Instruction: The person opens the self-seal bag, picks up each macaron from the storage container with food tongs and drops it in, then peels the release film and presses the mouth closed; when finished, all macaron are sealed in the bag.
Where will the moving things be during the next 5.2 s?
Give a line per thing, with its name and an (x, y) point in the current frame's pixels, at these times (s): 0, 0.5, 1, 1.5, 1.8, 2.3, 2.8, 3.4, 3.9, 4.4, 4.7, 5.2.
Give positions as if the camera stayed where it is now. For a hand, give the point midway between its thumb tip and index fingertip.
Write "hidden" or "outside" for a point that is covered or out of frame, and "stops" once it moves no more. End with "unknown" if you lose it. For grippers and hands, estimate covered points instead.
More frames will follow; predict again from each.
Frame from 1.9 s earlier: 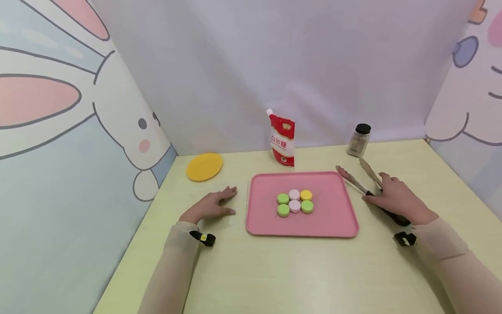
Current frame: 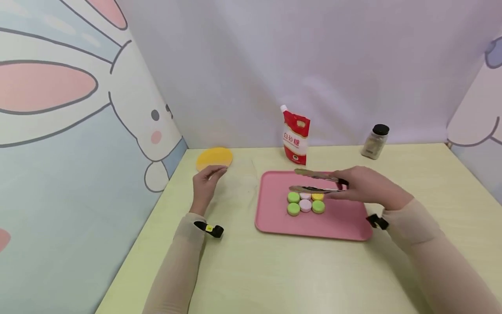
metal food tongs: (325, 183) (314, 192) (312, 194) (313, 190) (314, 193) (312, 185) (313, 180) (302, 183) (264, 184) (251, 187) (250, 187) (257, 186)
clear self-seal bag: (239, 182) (250, 191) (250, 192) (250, 192) (250, 192) (250, 192) (250, 191) (249, 191) (241, 190) (235, 192) (235, 192) (240, 190)
green macaron: (293, 197) (293, 197) (293, 197) (294, 195) (294, 197) (292, 185) (289, 180) (278, 181) (245, 185) (242, 190) (240, 193) (238, 197)
left hand: (225, 170) (244, 182) (244, 183) (244, 183) (244, 183) (243, 183) (243, 183) (242, 182) (241, 180) (245, 182) (242, 179) (241, 178)
right hand: (329, 192) (322, 201) (321, 203) (321, 200) (322, 199) (320, 192) (320, 189) (309, 191) (272, 192) (255, 195) (256, 194) (265, 190)

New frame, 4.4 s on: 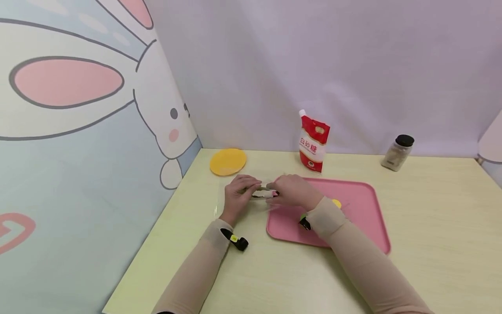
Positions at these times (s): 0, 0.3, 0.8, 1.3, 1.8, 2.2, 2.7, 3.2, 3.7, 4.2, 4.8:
metal food tongs: (265, 191) (264, 191) (272, 191) (300, 184) (331, 200) (330, 206) (328, 211) (329, 214) (331, 217) (334, 214) (333, 200)
clear self-seal bag: (249, 195) (250, 196) (254, 194) (257, 192) (262, 191) stops
green macaron: (304, 219) (304, 219) (304, 219) (304, 219) (304, 219) (304, 219) (304, 219) (304, 219) (308, 216) (311, 212) (307, 197)
right hand: (268, 200) (270, 199) (279, 195) (308, 193) (340, 208) (340, 215) (339, 219) (341, 225) (346, 228) (348, 226) (344, 214)

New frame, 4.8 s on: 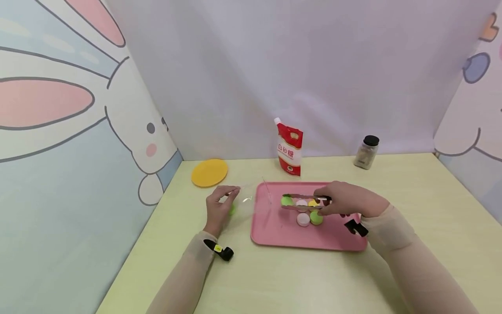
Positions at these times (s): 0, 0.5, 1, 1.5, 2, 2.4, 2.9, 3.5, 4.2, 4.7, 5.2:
metal food tongs: (311, 201) (306, 193) (301, 191) (271, 195) (247, 202) (246, 199) (247, 197) (251, 199) (265, 197) (301, 188) (322, 193)
clear self-seal bag: (246, 201) (245, 200) (244, 200) (242, 201) (238, 205) stops
green macaron: (287, 201) (283, 190) (278, 189) (251, 194) (232, 204) (236, 204) (240, 204) (245, 204) stops
right hand: (321, 214) (316, 204) (310, 202) (281, 206) (255, 210) (254, 207) (256, 206) (259, 206) (273, 205) (310, 200) (334, 203)

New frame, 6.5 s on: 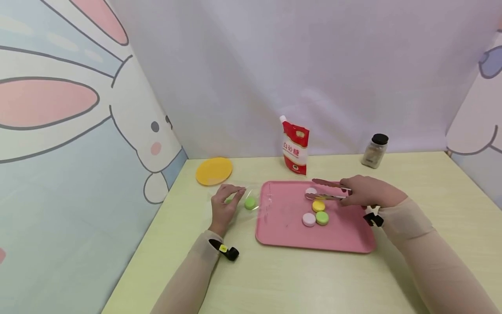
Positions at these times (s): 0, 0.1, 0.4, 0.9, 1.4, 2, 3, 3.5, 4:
metal food tongs: (332, 190) (332, 190) (332, 192) (332, 195) (331, 195) (328, 190) (292, 194) (259, 197) (257, 201)
pale purple macaron: (311, 193) (311, 193) (311, 192) (311, 192) (311, 192) (305, 186) (270, 193) (242, 198) (241, 202)
right hand: (345, 202) (345, 202) (346, 204) (341, 203) (345, 208) (340, 203) (304, 205) (269, 208) (269, 210)

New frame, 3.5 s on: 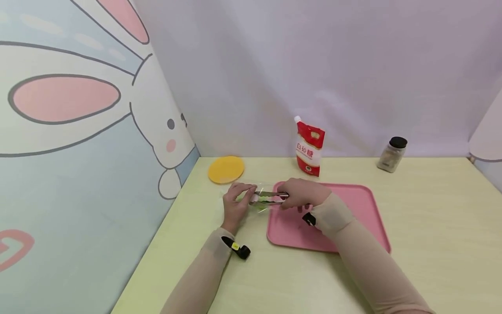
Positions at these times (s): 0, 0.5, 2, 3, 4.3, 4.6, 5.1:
metal food tongs: (271, 197) (270, 201) (269, 203) (356, 212) (356, 209) (354, 205) (353, 202)
pale purple macaron: (254, 197) (253, 201) (253, 203) (251, 209) stops
yellow macaron: (333, 212) (333, 212) (333, 212) (333, 212) (335, 204) (333, 201) (330, 198)
right hand: (281, 209) (282, 211) (281, 213) (372, 224) (371, 221) (369, 219) (367, 217)

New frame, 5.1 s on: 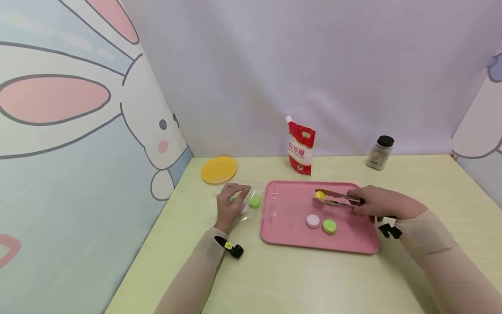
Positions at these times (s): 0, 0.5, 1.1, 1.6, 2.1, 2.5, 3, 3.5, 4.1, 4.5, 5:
metal food tongs: (343, 199) (310, 196) (266, 192) (262, 191) (262, 191) (267, 192) (276, 195) (309, 195) (355, 209) (360, 227) (365, 231)
yellow macaron: (320, 195) (291, 194) (251, 191) (247, 199) stops
right hand: (356, 213) (322, 209) (273, 201) (270, 203) (271, 203) (272, 202) (282, 201) (317, 204) (362, 216) (370, 236) (373, 241)

